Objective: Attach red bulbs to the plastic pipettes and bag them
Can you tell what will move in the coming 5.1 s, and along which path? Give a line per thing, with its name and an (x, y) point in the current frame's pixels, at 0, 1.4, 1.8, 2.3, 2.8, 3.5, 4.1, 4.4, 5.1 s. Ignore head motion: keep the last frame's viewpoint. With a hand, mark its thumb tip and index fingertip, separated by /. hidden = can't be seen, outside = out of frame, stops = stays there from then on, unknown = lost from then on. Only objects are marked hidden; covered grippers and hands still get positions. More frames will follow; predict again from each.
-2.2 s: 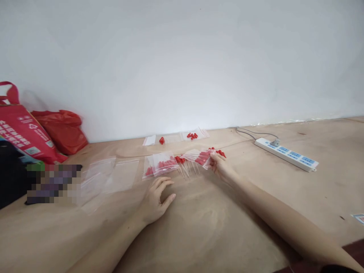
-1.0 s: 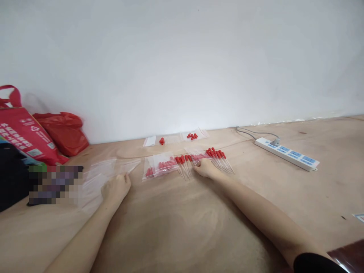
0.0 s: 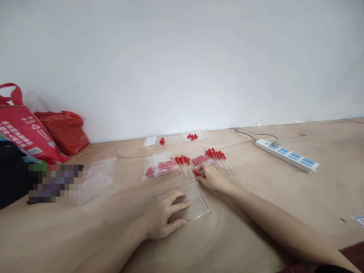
clear zip bag: (188, 203) (188, 203) (185, 202) (190, 197) (192, 198) (192, 199) (193, 198) stops
pipette with red bulb: (201, 176) (200, 181) (194, 191) (192, 196) stops
pipette with red bulb: (190, 167) (190, 167) (190, 167) (190, 167) (190, 167) (194, 167) (211, 176) (220, 171) (200, 182)
left hand: (184, 223)/(191, 207) (181, 215)/(188, 197) (181, 212)/(187, 196) (179, 211)/(186, 198) (177, 211)/(186, 204) (178, 213)/(186, 204) (178, 213)/(186, 204) (178, 213)/(185, 202) (177, 213)/(183, 191)
right hand: (198, 178)/(199, 173) (203, 176)/(207, 173) (201, 195)/(204, 187) (201, 196)/(203, 191) (201, 170)/(200, 171) (197, 152)/(197, 151) (217, 161)/(218, 162) (224, 159)/(223, 159) (207, 177)/(209, 175)

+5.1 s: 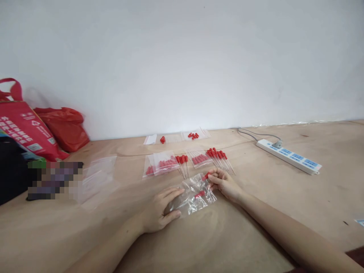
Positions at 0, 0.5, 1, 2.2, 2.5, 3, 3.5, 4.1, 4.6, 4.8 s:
pipette with red bulb: (201, 182) (192, 193) hidden hidden hidden hidden hidden hidden hidden hidden
pipette with red bulb: (187, 165) (187, 165) (187, 164) (212, 172) (202, 181) (191, 194) hidden hidden hidden hidden
pipette with red bulb: hidden hidden hidden (185, 166) (185, 166) (185, 166) (185, 166) (185, 165) (210, 163) (215, 171)
left hand: (178, 213)/(184, 191) (179, 212)/(185, 195) (178, 213)/(181, 204) (178, 213)/(184, 199) (178, 213)/(184, 195) (178, 212)/(185, 196) (178, 213)/(186, 198) stops
right hand: (208, 176)/(210, 175) (204, 182)/(202, 185) (187, 158)/(186, 157) (215, 162)/(218, 163) (205, 174)/(210, 174) (200, 190)/(199, 189) (207, 172)/(202, 174) (184, 160)/(183, 159) (214, 153)/(213, 151) (221, 160)/(221, 158)

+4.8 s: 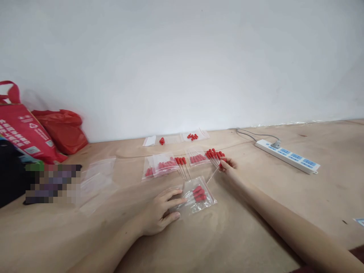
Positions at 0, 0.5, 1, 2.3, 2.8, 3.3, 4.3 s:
pipette with red bulb: (215, 172) (202, 180) (190, 190) (189, 190) (190, 193) (187, 191) hidden
pipette with red bulb: hidden hidden hidden (193, 158) (214, 169) (210, 173) (191, 189)
left hand: (177, 215)/(187, 201) (177, 214)/(186, 195) (178, 213)/(186, 193) (178, 215)/(188, 205) (177, 214)/(186, 201) stops
right hand: (220, 160)/(221, 159) (208, 172)/(212, 171) (199, 185)/(199, 185) (193, 160)/(193, 151) (212, 168)/(220, 159) (210, 170)/(217, 165) (199, 185)/(200, 187)

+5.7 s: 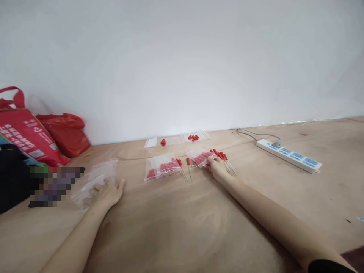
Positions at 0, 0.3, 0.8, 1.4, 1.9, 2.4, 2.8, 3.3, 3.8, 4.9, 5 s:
clear zip bag: (94, 190) (100, 183) (174, 191) (187, 208) (183, 208) (183, 206) (183, 204) (183, 205) (190, 199) (188, 190) (187, 190)
pipette with red bulb: (189, 168) (189, 168) (189, 167) (194, 172) (197, 175) (210, 180) (200, 192) (195, 201) (191, 199) (189, 193) (187, 194)
left hand: (124, 177)/(108, 180) (112, 183)/(111, 184) (167, 199)/(178, 185) (185, 235)/(196, 208) (187, 228)/(197, 211) (188, 228)/(196, 210) (186, 223)/(196, 204) (186, 222)/(196, 205) (181, 219)/(189, 198) (180, 206)/(187, 192) (177, 197)/(183, 186)

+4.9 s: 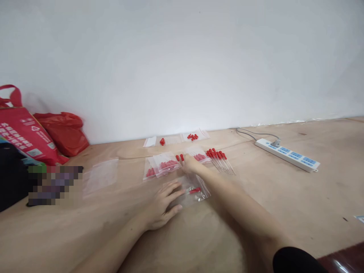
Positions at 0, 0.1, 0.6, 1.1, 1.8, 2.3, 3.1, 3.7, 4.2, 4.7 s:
clear zip bag: (187, 190) (185, 190) (186, 194) (187, 195) (177, 188) (178, 188) (179, 188) stops
clear zip bag of red-bulb pipettes: (166, 163) (166, 163) (159, 161) (156, 160) stops
pipette with red bulb: (188, 193) (186, 193) (189, 198) (189, 199) (180, 193) stops
pipette with red bulb: hidden (188, 158) (223, 159) (210, 171) (213, 168) (209, 172) (186, 187) (182, 187) (182, 187) hidden
pipette with red bulb: hidden hidden (225, 158) (212, 172) (215, 168) (215, 171) (214, 172) (212, 173) (210, 174) (187, 183)
left hand: (179, 205)/(186, 192) (175, 197)/(182, 185) (164, 171)/(170, 166) (177, 207)/(186, 194) (176, 198)/(183, 188) (176, 198)/(183, 187) (177, 199)/(185, 186) (175, 197)/(182, 188) (175, 197)/(182, 187) (177, 198)/(184, 183)

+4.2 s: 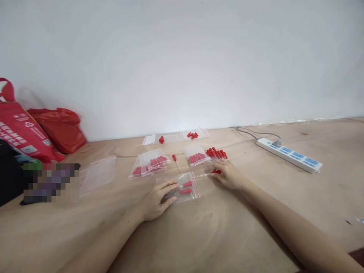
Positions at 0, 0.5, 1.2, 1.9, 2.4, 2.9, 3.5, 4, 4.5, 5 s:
pipette with red bulb: (210, 174) (186, 183) hidden hidden hidden hidden hidden hidden hidden hidden
pipette with red bulb: (176, 163) (176, 163) (176, 163) (182, 155) (209, 167) (216, 164) (195, 178) (184, 184) (182, 186) (182, 183)
right hand: (212, 174)/(213, 175) (197, 183)/(195, 181) (196, 173)/(193, 173) (182, 157)/(184, 145) (208, 166)/(214, 158) (219, 161)/(222, 157) (200, 176)/(201, 173) (193, 180)/(193, 180) (191, 181)/(198, 188) (215, 160)/(216, 160)

